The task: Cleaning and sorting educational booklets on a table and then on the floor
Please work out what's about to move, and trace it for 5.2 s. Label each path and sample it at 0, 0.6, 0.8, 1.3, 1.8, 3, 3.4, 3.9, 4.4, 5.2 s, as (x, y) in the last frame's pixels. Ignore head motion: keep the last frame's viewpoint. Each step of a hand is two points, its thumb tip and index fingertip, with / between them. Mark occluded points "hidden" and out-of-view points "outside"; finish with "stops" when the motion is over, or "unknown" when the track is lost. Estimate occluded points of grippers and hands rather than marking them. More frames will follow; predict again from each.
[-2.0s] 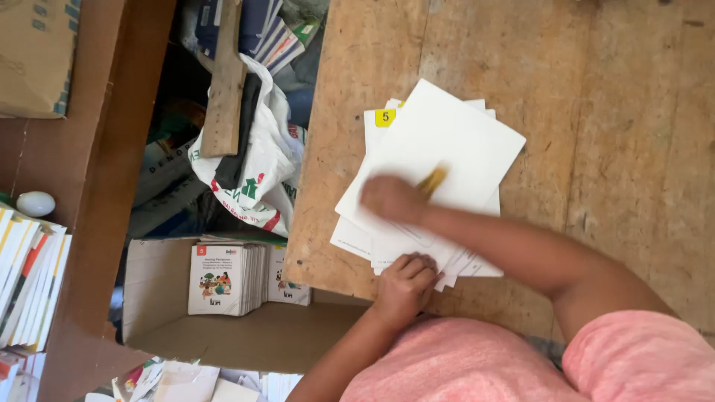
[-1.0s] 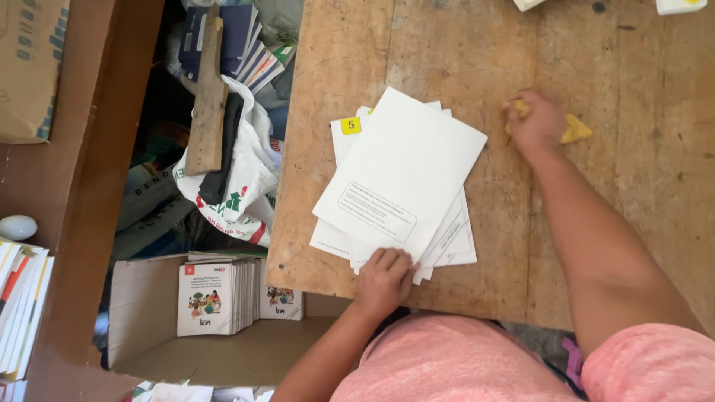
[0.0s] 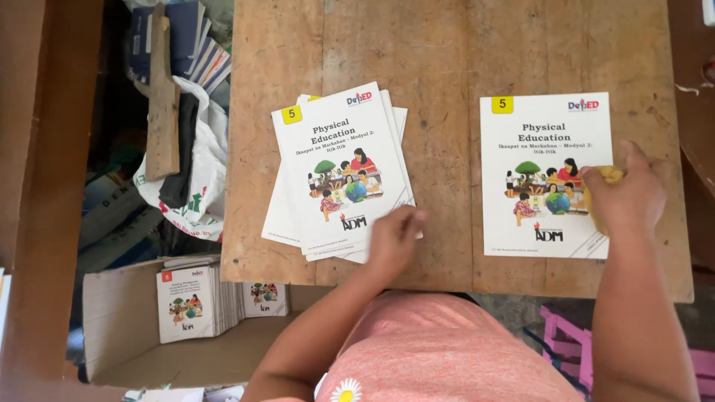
yellow cleaning cloth: (603, 184) (348, 187) (353, 126) (349, 137) (325, 167) (362, 159) (304, 204) (469, 78) (381, 174) (372, 108)
white Physical Education booklet: (546, 175) (509, 163) stops
white Physical Education booklet: (344, 170) (343, 169) (343, 169) (344, 166) (347, 165) (347, 171) (348, 169) (312, 168) (340, 152) (338, 167)
left hand: (421, 214)/(424, 222) (319, 237)/(290, 216) (321, 235)/(293, 214) (326, 237)/(299, 215) (324, 235)/(297, 210) (318, 236)/(301, 215) (316, 235)/(302, 228) (258, 211)/(258, 216) (356, 233)/(363, 220) (349, 243)/(351, 236)
right hand: (585, 168)/(622, 146) (334, 204)/(331, 189) (339, 130)/(353, 126) (314, 136)/(318, 134) (292, 177)/(297, 178) (355, 161)/(353, 152) (304, 217)/(291, 200) (478, 46)/(471, 49) (363, 176)/(364, 168) (330, 100)/(322, 89)

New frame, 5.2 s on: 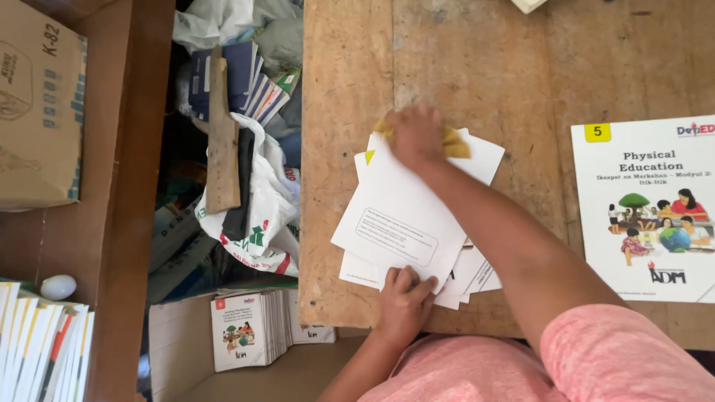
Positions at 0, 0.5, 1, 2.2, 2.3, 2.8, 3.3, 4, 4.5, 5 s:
yellow cleaning cloth: (438, 138) (501, 95) (455, 221) (469, 218) (469, 218) (410, 256) (421, 223) (430, 161) (384, 164) (370, 208)
white Physical Education booklet: (418, 205) (414, 191) (316, 181) (668, 203) (681, 210) stops
white Physical Education booklet: (471, 268) (471, 268) (471, 268) (471, 268) (471, 268) (434, 233) (414, 230) (428, 213) stops
left hand: (431, 284)/(434, 278) (415, 279)/(405, 282) (263, 280)/(260, 266) (469, 270)/(467, 253) (411, 263)/(381, 238) (382, 276)/(352, 246) (358, 250)/(331, 235) (392, 266)/(372, 265) (393, 266)/(371, 250) (392, 262)/(371, 248)
right hand: (399, 134)/(389, 123) (487, 105)/(503, 95) (427, 231)/(436, 189) outside (624, 191)/(655, 155) (398, 268)/(404, 253) (429, 212)/(422, 203) (430, 171)/(433, 158) (379, 169)/(385, 171) (364, 211)/(368, 203)

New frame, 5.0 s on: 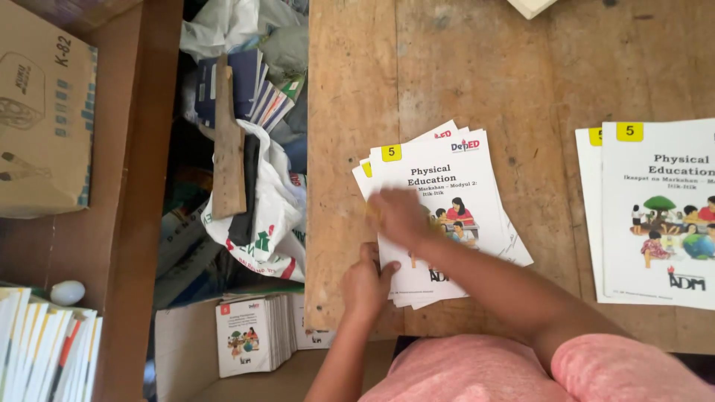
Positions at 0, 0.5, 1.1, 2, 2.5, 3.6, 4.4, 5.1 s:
yellow cleaning cloth: (375, 212) (400, 239) (392, 258) (385, 207) (406, 233) (574, 199) (387, 181) (464, 159)
left hand: (398, 265)/(377, 251) (386, 256)/(372, 246) (377, 260)/(370, 244) (382, 260)/(372, 247) (381, 258)/(374, 245) (457, 296)/(460, 293) (445, 304)/(436, 301) (442, 297)/(429, 301)
right hand: (370, 215)/(374, 207) (390, 242)/(399, 237) (393, 271)/(391, 251) (361, 211)/(365, 200) (404, 244)/(406, 239) (577, 190)/(583, 189) (392, 187)/(394, 183) (456, 160)/(465, 155)

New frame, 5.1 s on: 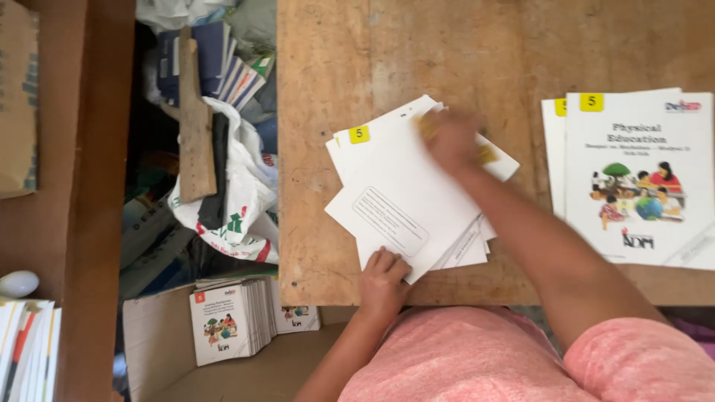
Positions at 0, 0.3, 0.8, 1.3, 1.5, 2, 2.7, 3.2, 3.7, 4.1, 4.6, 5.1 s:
yellow cleaning cloth: (438, 132) (431, 226) (437, 177) (444, 180) (447, 182) (447, 182) (411, 197) (364, 182) (336, 204) (371, 186) (469, 153) (379, 250)
white Physical Education booklet: (419, 192) (425, 189) (299, 196) (451, 144) (557, 150) (623, 173) (631, 174) stops
white Physical Education booklet: (363, 140) (363, 140) (363, 140) (363, 140) (363, 140) (363, 140) (397, 185) (408, 187) stops
left hand: (418, 267)/(405, 272) (397, 264)/(395, 276) (226, 289)/(197, 297) (378, 206)/(365, 189) (470, 200)/(462, 186) (556, 244)/(562, 245) (379, 256)/(348, 237) (378, 254)/(350, 232) (382, 258)/(356, 236) (376, 253)/(351, 232) (367, 259)/(348, 234) (370, 268)/(355, 240)
right hand: (430, 133)/(439, 128) (425, 233)/(422, 218) (430, 186)/(432, 164) (521, 205)/(520, 168) (634, 192)/(668, 162) outside (405, 214)/(408, 201) (353, 189)/(358, 186) (338, 221)/(345, 203) (370, 200)/(380, 190) (469, 142)/(479, 137) (364, 248)/(364, 240)

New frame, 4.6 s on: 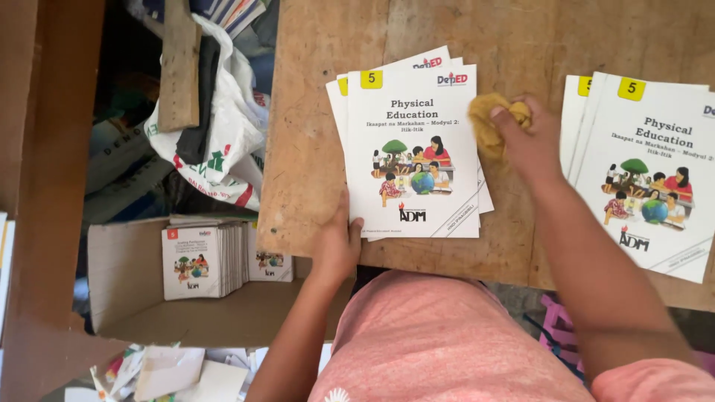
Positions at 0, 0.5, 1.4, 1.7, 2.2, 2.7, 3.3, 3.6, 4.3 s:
yellow cleaning cloth: (492, 123) (374, 213) (476, 140) (560, 127) (528, 134) (389, 133) (320, 187) (331, 181) (403, 147)
white Physical Education booklet: (412, 152) (416, 150) (414, 147) (399, 142) (389, 138) (392, 147) (393, 146) stops
left hand: (359, 221)/(343, 191) (360, 231)/(348, 199) (354, 225)/(346, 203) (351, 195)/(339, 184) (403, 223)/(413, 216) (406, 235)/(412, 233) (406, 234)/(412, 231) (404, 236)/(403, 237) (402, 235)/(396, 237)
right hand: (492, 112)/(503, 108) (358, 209)/(359, 200) (477, 120)/(492, 117) (608, 91)/(558, 96) (577, 139)/(593, 135) (392, 144)/(392, 148) (328, 203)/(329, 200) (342, 178)/(343, 180) (398, 154)/(406, 164)

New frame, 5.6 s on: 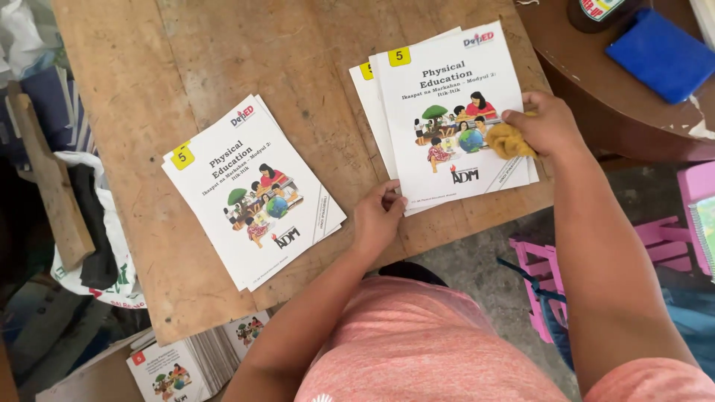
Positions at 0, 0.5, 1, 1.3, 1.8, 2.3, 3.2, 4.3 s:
yellow cleaning cloth: (509, 140) (477, 132) (284, 188) (262, 206) (218, 186) (251, 151) (317, 94) (245, 226)
white Physical Education booklet: (254, 192) (244, 192) (260, 179) (249, 175) (240, 171) (248, 171) (250, 177) (237, 176)
left hand: (401, 201)/(399, 185) (231, 246)/(217, 254) (267, 243)/(242, 236) (261, 237)/(236, 227) (264, 243)/(238, 229) (268, 242)/(247, 233) (261, 240)/(236, 227) (246, 242)/(230, 225)
right hand: (503, 113)/(510, 111) (470, 102)/(466, 96) (276, 193)/(288, 204) (262, 227)/(256, 219) (221, 200)/(219, 193) (251, 163)/(261, 161) (316, 64)/(311, 74) (244, 238)/(255, 233)

